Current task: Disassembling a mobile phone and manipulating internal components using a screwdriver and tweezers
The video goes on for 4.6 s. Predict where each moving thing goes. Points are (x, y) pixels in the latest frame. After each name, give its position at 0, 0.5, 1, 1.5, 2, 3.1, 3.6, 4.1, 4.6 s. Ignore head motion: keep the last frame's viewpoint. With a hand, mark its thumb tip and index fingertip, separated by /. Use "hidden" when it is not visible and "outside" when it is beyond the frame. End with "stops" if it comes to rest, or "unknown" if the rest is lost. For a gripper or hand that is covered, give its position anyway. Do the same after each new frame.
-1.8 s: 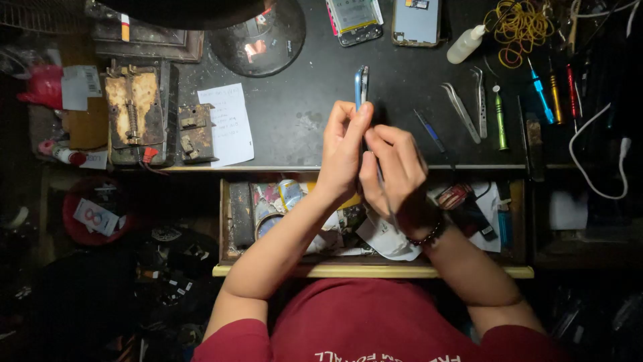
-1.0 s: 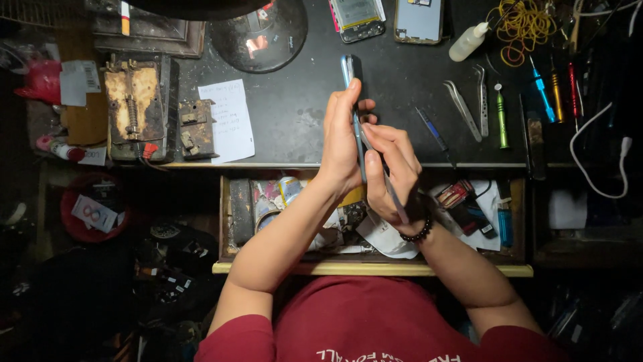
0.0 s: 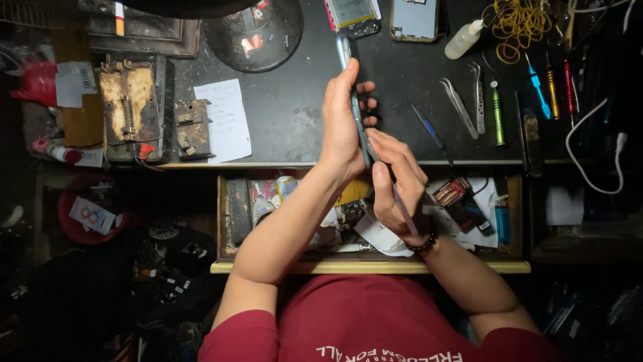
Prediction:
phone body with exposed battery: (357, 103) (354, 101) (354, 100) (352, 95) (412, 134) (377, 139) (375, 143) (375, 146) (383, 146)
blue phone back frame: (354, 103) (351, 101) (350, 100) (349, 95) (412, 132) (373, 137) (373, 141) (369, 144) (375, 140)
flat metal pry tool: (397, 198) (398, 196) (395, 203) (422, 202) hidden (415, 173) (417, 179) (409, 179) (419, 175)
left hand: (351, 66)/(359, 79) (347, 62)/(356, 75) (348, 59)/(358, 70) (348, 54)/(355, 69) (411, 174)/(421, 96) (399, 148)/(345, 101) (402, 154)/(358, 95) (396, 142)/(356, 103) (402, 137)/(369, 94)
right hand: (381, 164)/(369, 144) (378, 163)/(367, 147) (376, 168)/(365, 150) (396, 170)/(374, 138) (469, 115)/(395, 135) (390, 189)/(375, 171) (391, 193)/(380, 180) (377, 194)/(372, 185) (380, 191)/(379, 189)

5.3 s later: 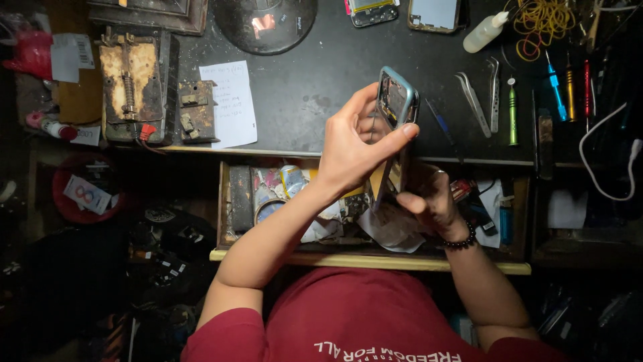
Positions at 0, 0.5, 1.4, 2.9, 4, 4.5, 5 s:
phone body with exposed battery: (400, 151) (399, 157) (388, 125) (355, 139) (360, 142) (358, 142) (354, 139)
blue phone back frame: (391, 136) (381, 140) (337, 133) (438, 13) (424, 12) hidden hidden
flat metal pry tool: (437, 176) (434, 183) (432, 145) hidden hidden hidden hidden
left hand: (412, 131)/(390, 87) (394, 103)/(391, 85) (303, 102)/(379, 96) (330, 119)/(315, 75) (329, 117)/(321, 77) (326, 117)/(321, 77) (321, 116)/(315, 76)
right hand: (391, 182)/(400, 189) (397, 216)/(389, 183) (427, 146)/(381, 161) (470, 12)/(471, 28) (441, 38)/(451, 44) unknown

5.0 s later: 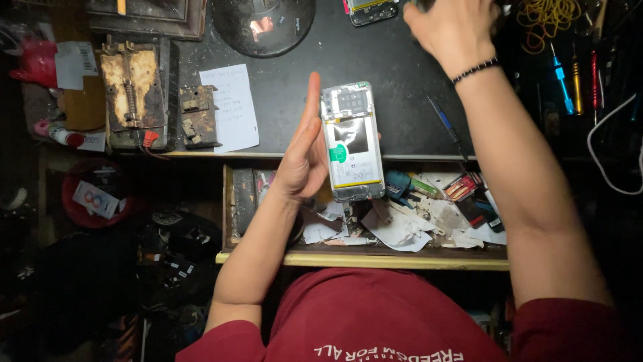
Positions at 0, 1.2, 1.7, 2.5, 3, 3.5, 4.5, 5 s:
phone body with exposed battery: (353, 142) (320, 129) (344, 144) (349, 146) (353, 145) (360, 154) (360, 157) (358, 160)
flat metal pry tool: hidden (388, 110) (451, 104) (450, 98) (449, 106) stops
green screwdriver: (512, 100) (512, 100) (512, 100) (512, 100) (512, 100) (533, 68) (363, 124) (361, 123)
left hand: (319, 120)/(312, 79) (314, 122)/(311, 94) (337, 136)/(336, 106) (347, 139)/(349, 111) (349, 137)/(355, 110) (326, 115)/(379, 119) (338, 124)/(370, 115) (340, 128)/(353, 101)

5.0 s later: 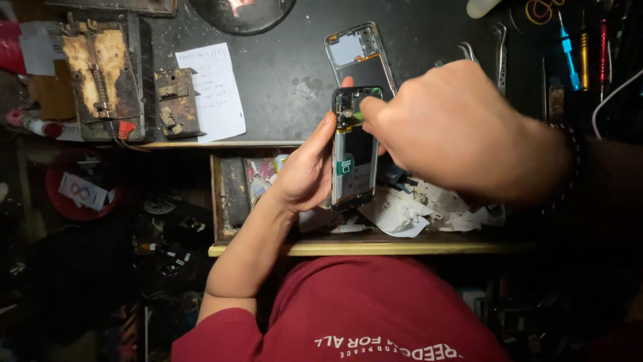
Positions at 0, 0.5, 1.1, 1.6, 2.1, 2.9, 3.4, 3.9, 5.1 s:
phone body with exposed battery: (355, 148) (353, 147) (351, 148) (345, 146) (345, 146) (343, 145) (345, 147) (337, 142) (323, 134)
green screwdriver: (360, 116) hidden hidden hidden hidden hidden hidden hidden (363, 78)
left hand: (335, 114)/(348, 82) (332, 115)/(343, 81) (328, 114)/(354, 97) (321, 110)/(365, 114) (322, 110)/(364, 113) (320, 110)/(362, 118) (321, 111)/(362, 118) (309, 103)/(358, 111) (291, 94)/(346, 101)
right hand: (378, 123)/(398, 122) (387, 128)/(376, 113) (381, 117)/(384, 115) (370, 97)/(375, 107) (356, 97)/(375, 107) (359, 115)/(370, 102) (371, 124)/(375, 103) (397, 91)/(400, 86) (387, 85)/(375, 57)

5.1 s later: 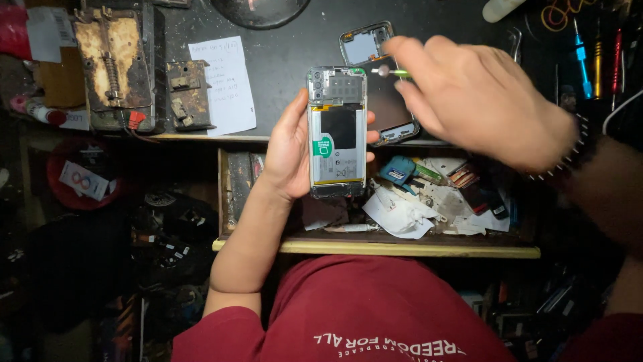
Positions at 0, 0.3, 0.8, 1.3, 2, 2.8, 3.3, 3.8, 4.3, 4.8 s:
green screwdriver: (401, 73) (396, 84) (394, 82) (394, 88) (408, 101) (381, 101) (384, 108) (385, 107) (383, 105) (382, 103)
left hand: (308, 91)/(363, 99) (306, 92)/(363, 100) (308, 93)/(368, 104) (323, 104)/(364, 114) (316, 110)/(357, 120) (309, 115)/(354, 86) (326, 127)/(360, 91) (321, 127)/(358, 89) (325, 123)/(365, 95) (323, 122)/(360, 91)
right hand: (405, 85)/(395, 56) (407, 87)/(422, 86) (405, 87)/(420, 88) (401, 86)/(441, 119) (417, 97)/(405, 87) (386, 104)/(386, 133) (402, 115)/(403, 104) (389, 112)/(382, 126) (385, 106)/(388, 138) (386, 104)/(391, 136)

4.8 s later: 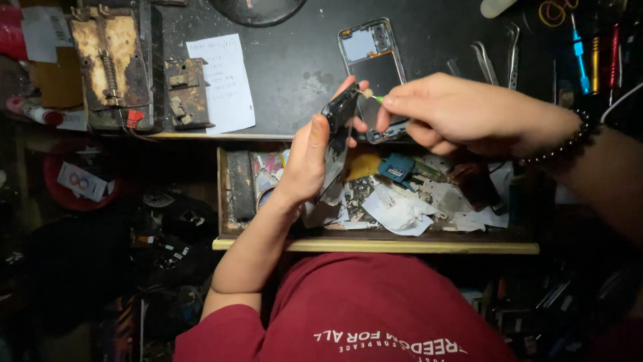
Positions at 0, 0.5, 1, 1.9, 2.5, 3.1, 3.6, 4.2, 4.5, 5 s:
right hand: (384, 100)/(389, 132) (387, 113)/(406, 118) (381, 113)/(399, 101) (382, 92)/(374, 131) (384, 94)/(394, 128) (384, 99)/(388, 133) (386, 105)/(404, 129) (380, 107)/(398, 109) (382, 108)/(388, 102) (378, 109)/(407, 97)

